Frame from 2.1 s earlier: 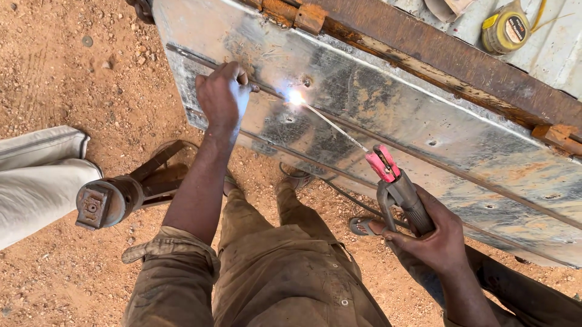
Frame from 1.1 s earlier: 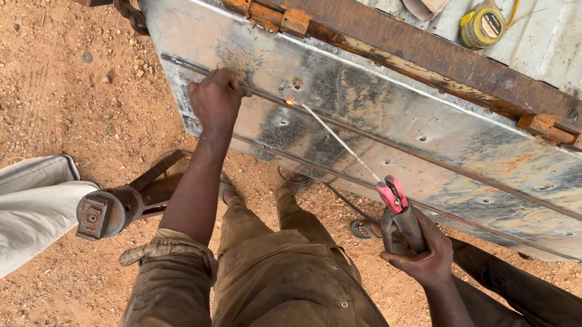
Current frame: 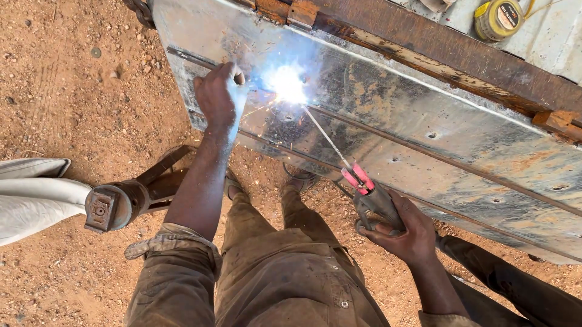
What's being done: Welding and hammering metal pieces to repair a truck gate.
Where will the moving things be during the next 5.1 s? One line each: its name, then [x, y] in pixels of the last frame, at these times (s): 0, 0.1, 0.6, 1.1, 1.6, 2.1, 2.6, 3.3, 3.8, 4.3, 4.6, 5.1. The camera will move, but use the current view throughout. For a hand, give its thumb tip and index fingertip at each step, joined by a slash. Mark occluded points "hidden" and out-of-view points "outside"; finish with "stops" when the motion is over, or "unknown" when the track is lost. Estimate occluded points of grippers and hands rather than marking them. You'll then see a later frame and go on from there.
red and black welding electrode holder with rod: [375, 195] [374, 194] [391, 202] [390, 213] [380, 215] [398, 230] [461, 280] [367, 241] [284, 219] [319, 156] [311, 120] [312, 121]
yellow tape measure: [498, 19] [498, 19] [498, 19] [498, 19] [498, 19] [498, 19] outside [320, 259] [173, 240] [101, 163] [136, 107] [132, 57]
left hand: [239, 76]/[238, 77] [241, 77]/[239, 79] [249, 80]/[236, 74] [245, 82]/[235, 75] [253, 82]/[243, 75] [259, 81]/[251, 73] [482, 37]/outside [300, 201]/[313, 193] [246, 203]/[257, 184] [205, 168]/[208, 167] [193, 118]/[194, 117] [194, 72]/[191, 71]
right hand: [361, 231]/[388, 187] [360, 231]/[389, 186] [370, 238]/[399, 192] [368, 246]/[399, 204] [358, 250]/[390, 208] [371, 265]/[408, 227] [416, 283]/[449, 279] [332, 234]/[349, 236] [253, 223]/[265, 222] [268, 157]/[283, 154] [275, 129]/[283, 123] [282, 130]/[292, 127]

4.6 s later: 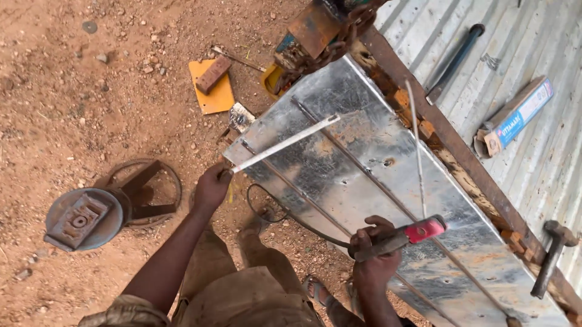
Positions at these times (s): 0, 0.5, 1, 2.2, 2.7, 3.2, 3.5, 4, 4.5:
red and black welding electrode holder with rod: [400, 239] [392, 235] [387, 230] [423, 281] outside outside outside [389, 317] [388, 310]
yellow tape measure: [224, 174] [235, 125] [237, 125] hidden [560, 84] stops
blue metal chisel: [457, 62] [457, 62] [457, 62] [457, 62] [441, 32] [500, 23] [562, 127] [242, 246] [316, 189]
left hand: [231, 173]/[230, 171] [243, 128]/[240, 126] [244, 125]/[241, 121] [459, 78]/[469, 49] [479, 21]/[470, 8] outside [527, 165]/[568, 167] [244, 240]/[242, 239] [310, 218]/[310, 200]
right hand: [357, 232]/[369, 231] [351, 228]/[362, 228] [349, 224]/[360, 223] [407, 279]/[411, 279] outside outside outside [364, 305]/[376, 309] [365, 303]/[376, 304]

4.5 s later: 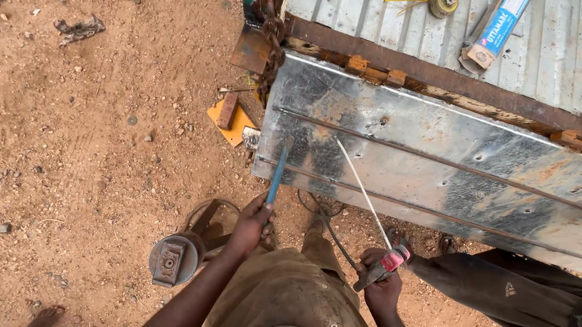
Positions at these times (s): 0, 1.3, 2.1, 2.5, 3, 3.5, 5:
red and black welding electrode holder with rod: [383, 267] [356, 184] [345, 154] stops
blue metal chisel: [276, 182] [288, 163] [290, 159] stops
left hand: [271, 207]/[273, 193] [291, 180]/[290, 171] [297, 179]/[292, 167] [297, 179]/[291, 166] stops
right hand: [359, 267]/[368, 264] [347, 215]/[364, 171] [340, 184]/[350, 142] stops

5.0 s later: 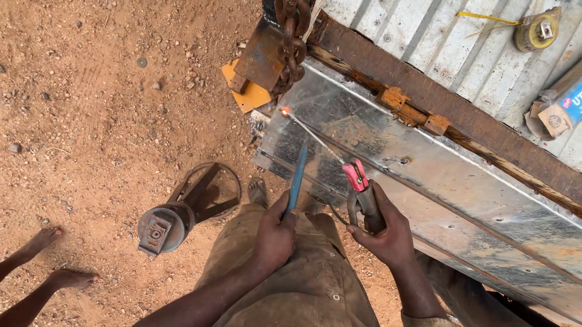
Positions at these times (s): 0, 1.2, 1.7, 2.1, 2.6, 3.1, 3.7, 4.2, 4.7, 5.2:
red and black welding electrode holder with rod: [363, 193] [360, 192] [387, 209] [408, 250] [433, 279] [440, 271] [428, 224] stops
blue metal chisel: [296, 182] [298, 178] [300, 173] [290, 159] [339, 183] [353, 174] stops
left hand: [295, 214]/[292, 188] [296, 213]/[291, 185] [297, 206]/[295, 182] [287, 193]/[288, 174] [319, 211]/[324, 185] [337, 204]/[342, 185] [344, 205]/[345, 182] [341, 205]/[345, 183] [340, 206]/[341, 181] [340, 207]/[340, 182]
right hand: [348, 229]/[375, 180] [346, 227]/[374, 179] [364, 243]/[397, 201] [381, 273]/[424, 242] [403, 298]/[445, 269] [411, 292]/[453, 264] [402, 250]/[445, 217] [404, 248]/[444, 214] stops

